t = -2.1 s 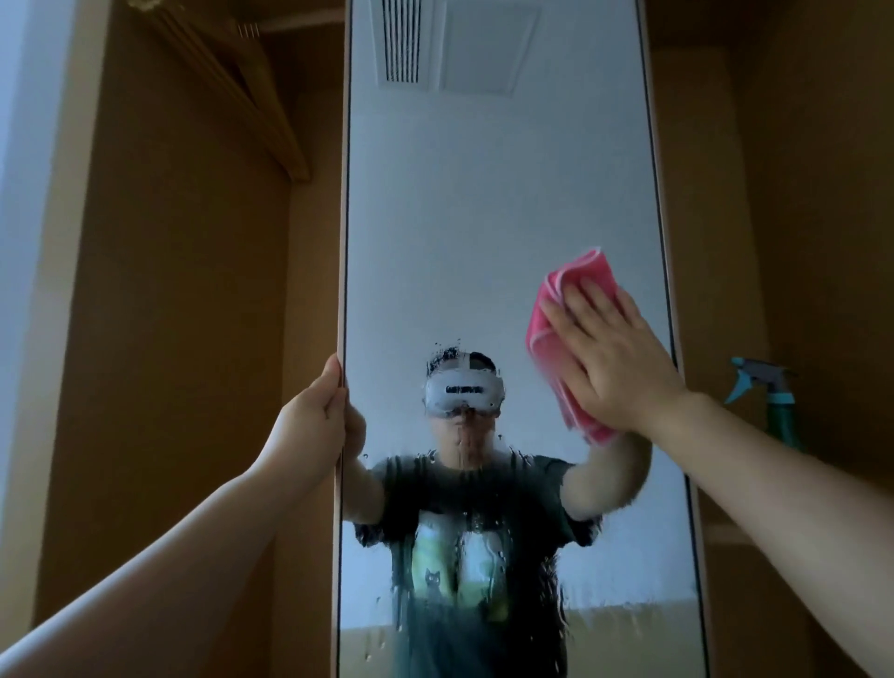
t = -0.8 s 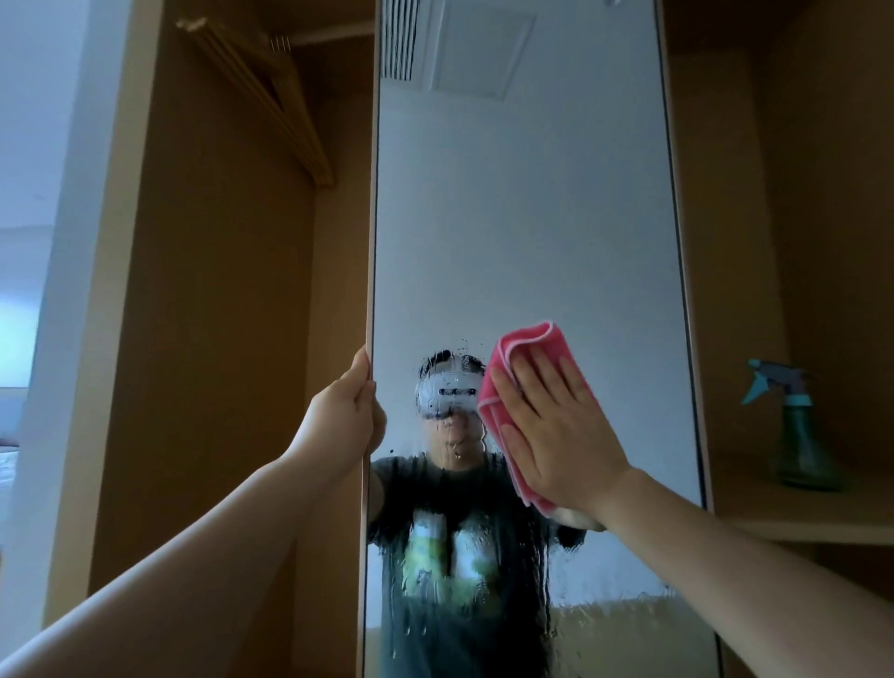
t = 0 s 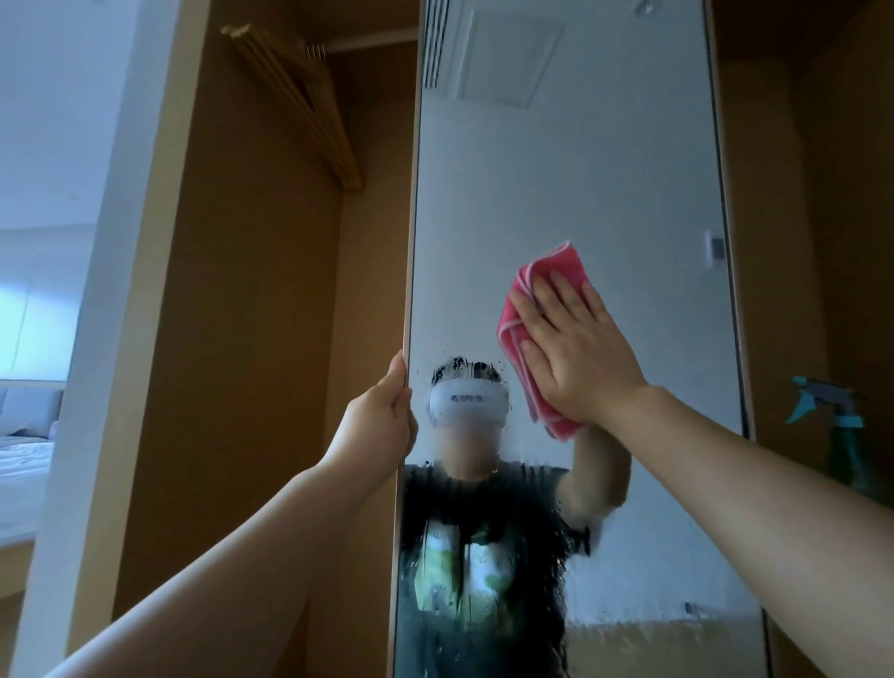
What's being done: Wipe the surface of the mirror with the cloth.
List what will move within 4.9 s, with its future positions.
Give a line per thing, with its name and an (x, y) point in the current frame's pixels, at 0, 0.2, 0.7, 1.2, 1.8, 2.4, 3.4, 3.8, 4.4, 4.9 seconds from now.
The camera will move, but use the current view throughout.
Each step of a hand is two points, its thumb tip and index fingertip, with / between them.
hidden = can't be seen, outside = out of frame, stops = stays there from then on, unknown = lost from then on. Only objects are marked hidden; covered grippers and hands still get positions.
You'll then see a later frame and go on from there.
pink cleaning cloth: (548, 335) (535, 278) (517, 304) (497, 438) (465, 331) (449, 294) (453, 450) (448, 446) (447, 462) (442, 580)
left hand: (402, 384)/(408, 345) (401, 387)/(409, 347) (401, 386)/(415, 349) (399, 388)/(406, 342) (397, 392)/(408, 344) (399, 391)/(408, 344) (395, 431)/(409, 381) (379, 539)/(393, 483) (385, 596)/(416, 529) (367, 610)/(401, 534)
right hand: (526, 339)/(522, 294) (508, 278)/(511, 234) (489, 312)/(494, 263) (467, 444)/(471, 384) (440, 330)/(441, 283) (419, 299)/(424, 256) (415, 456)/(423, 395) (424, 457)/(421, 398) (421, 479)/(421, 415) (405, 615)/(413, 537)

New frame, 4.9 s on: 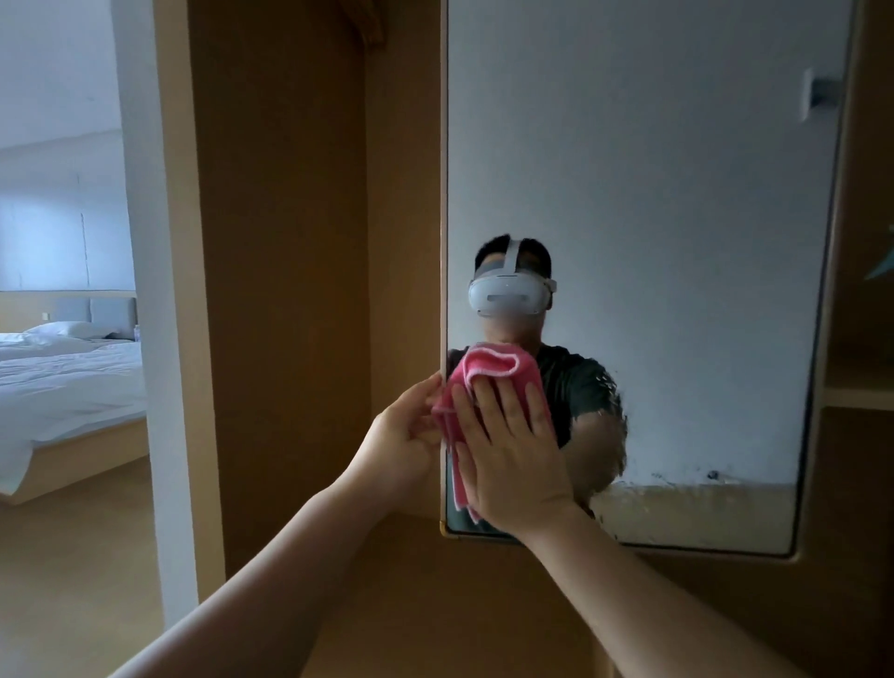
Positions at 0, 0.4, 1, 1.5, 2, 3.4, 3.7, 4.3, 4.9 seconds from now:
pink cleaning cloth: (489, 417) (490, 443) (568, 354) (571, 342) (598, 453) (759, 469) (757, 473) (692, 476) (584, 471)
right hand: (456, 443)/(461, 381) (472, 471)/(465, 410) (537, 370)/(543, 304) (535, 348)/(552, 287) (563, 461)/(577, 403) (729, 466)/(763, 416) (722, 468)/(758, 421) (655, 472)/(702, 426) (544, 479)/(585, 430)

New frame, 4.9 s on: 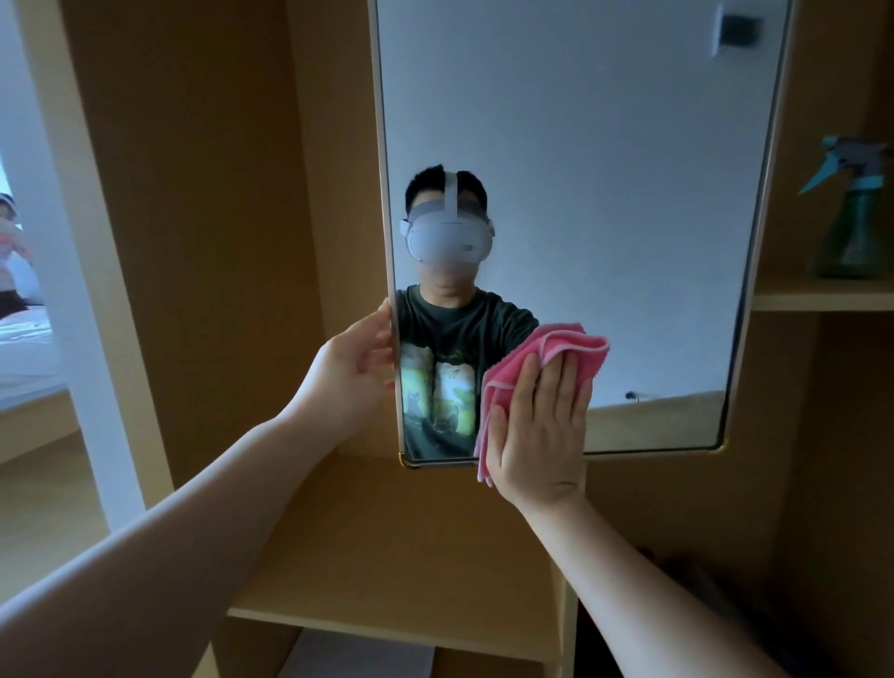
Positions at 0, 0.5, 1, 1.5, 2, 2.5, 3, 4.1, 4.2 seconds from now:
pink cleaning cloth: (538, 389) (472, 400) (427, 426) (418, 479) (326, 126) outside outside outside outside
left hand: (384, 382)/(399, 300) (412, 367)/(417, 307) (392, 370)/(407, 305) (364, 347)/(383, 290) (278, 30)/(313, 56) outside outside outside outside
right hand: (500, 399)/(538, 349) (435, 423)/(459, 366) (404, 463)/(402, 406) (407, 489)/(398, 462) (305, 52)/(309, 99) outside outside outside outside

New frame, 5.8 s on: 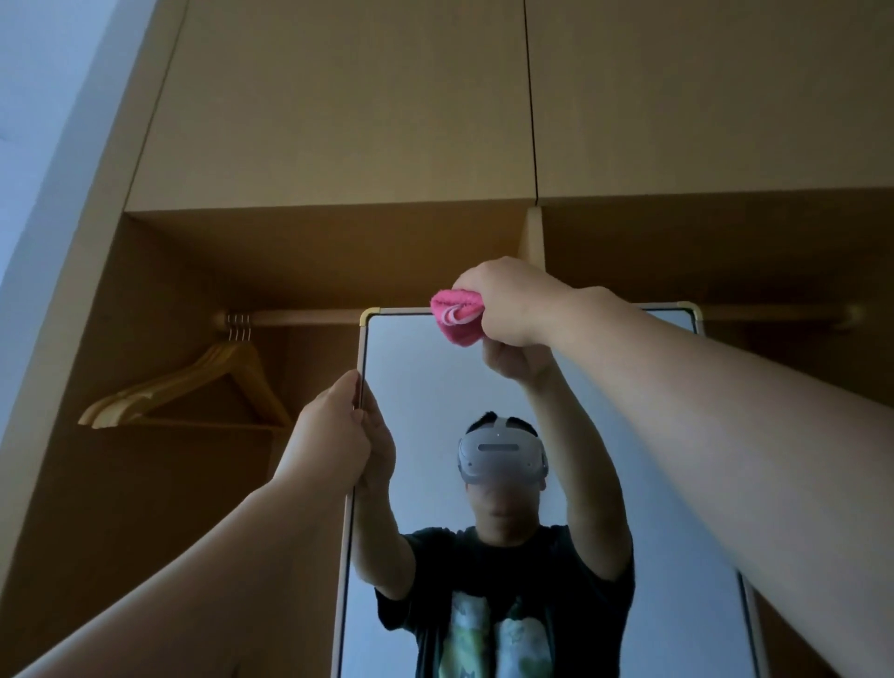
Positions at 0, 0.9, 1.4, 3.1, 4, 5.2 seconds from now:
pink cleaning cloth: (460, 312) (576, 304) (631, 300) (717, 362) (732, 444) (760, 597)
right hand: (476, 313)/(466, 324) (594, 312)/(565, 304) (652, 310)/(619, 299) (710, 398)/(690, 361) (716, 478)/(699, 445) (762, 635)/(733, 580)

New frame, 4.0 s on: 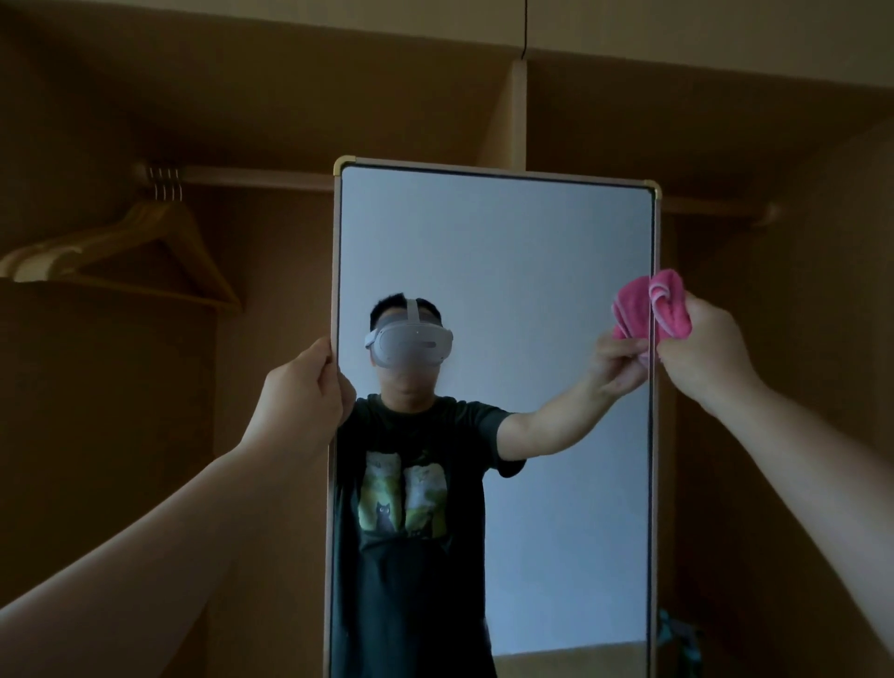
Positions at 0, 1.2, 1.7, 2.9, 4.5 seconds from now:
pink cleaning cloth: (668, 305) (664, 417) (669, 462) (664, 587) outside
left hand: (329, 354)/(341, 375) (330, 520)/(359, 494) (324, 574)/(357, 534) outside/(336, 656) outside
right hand: (650, 332)/(641, 307) (661, 442)/(647, 408) (659, 497)/(650, 465) (655, 616)/(648, 581) outside

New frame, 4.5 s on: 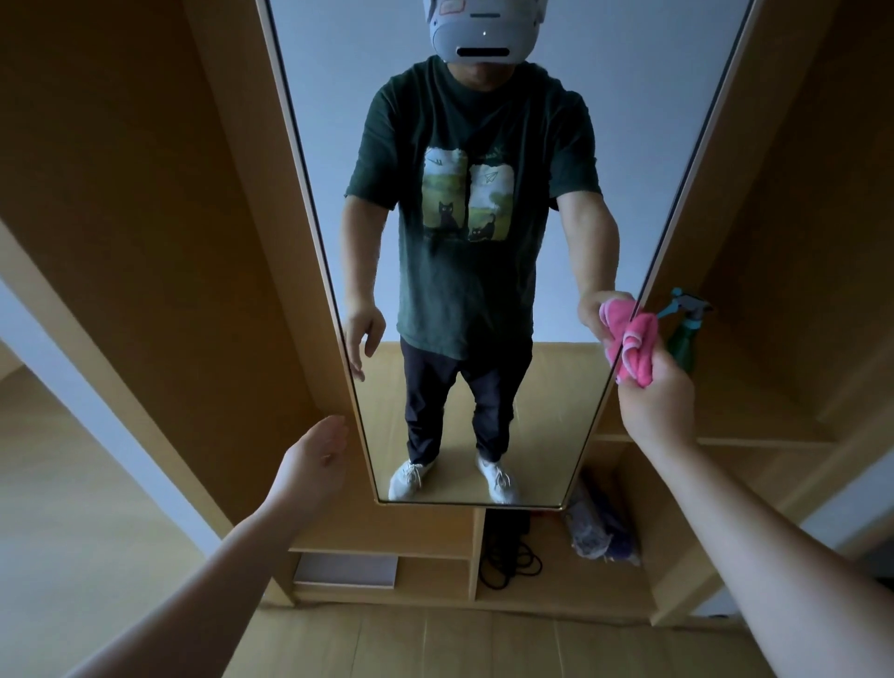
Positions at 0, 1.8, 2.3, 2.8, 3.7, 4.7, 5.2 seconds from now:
pink cleaning cloth: (638, 348) (606, 425) (594, 453) (582, 476) (598, 364) outside outside
left hand: (331, 454)/(338, 417) (366, 469)/(375, 432) (357, 478)/(364, 432) (351, 482)/(359, 436) (546, 376)/(542, 328) outside outside
right hand: (622, 367)/(626, 339) (600, 443)/(594, 435) (590, 470)/(581, 462) (583, 499)/(575, 476) (589, 378)/(580, 337) outside outside

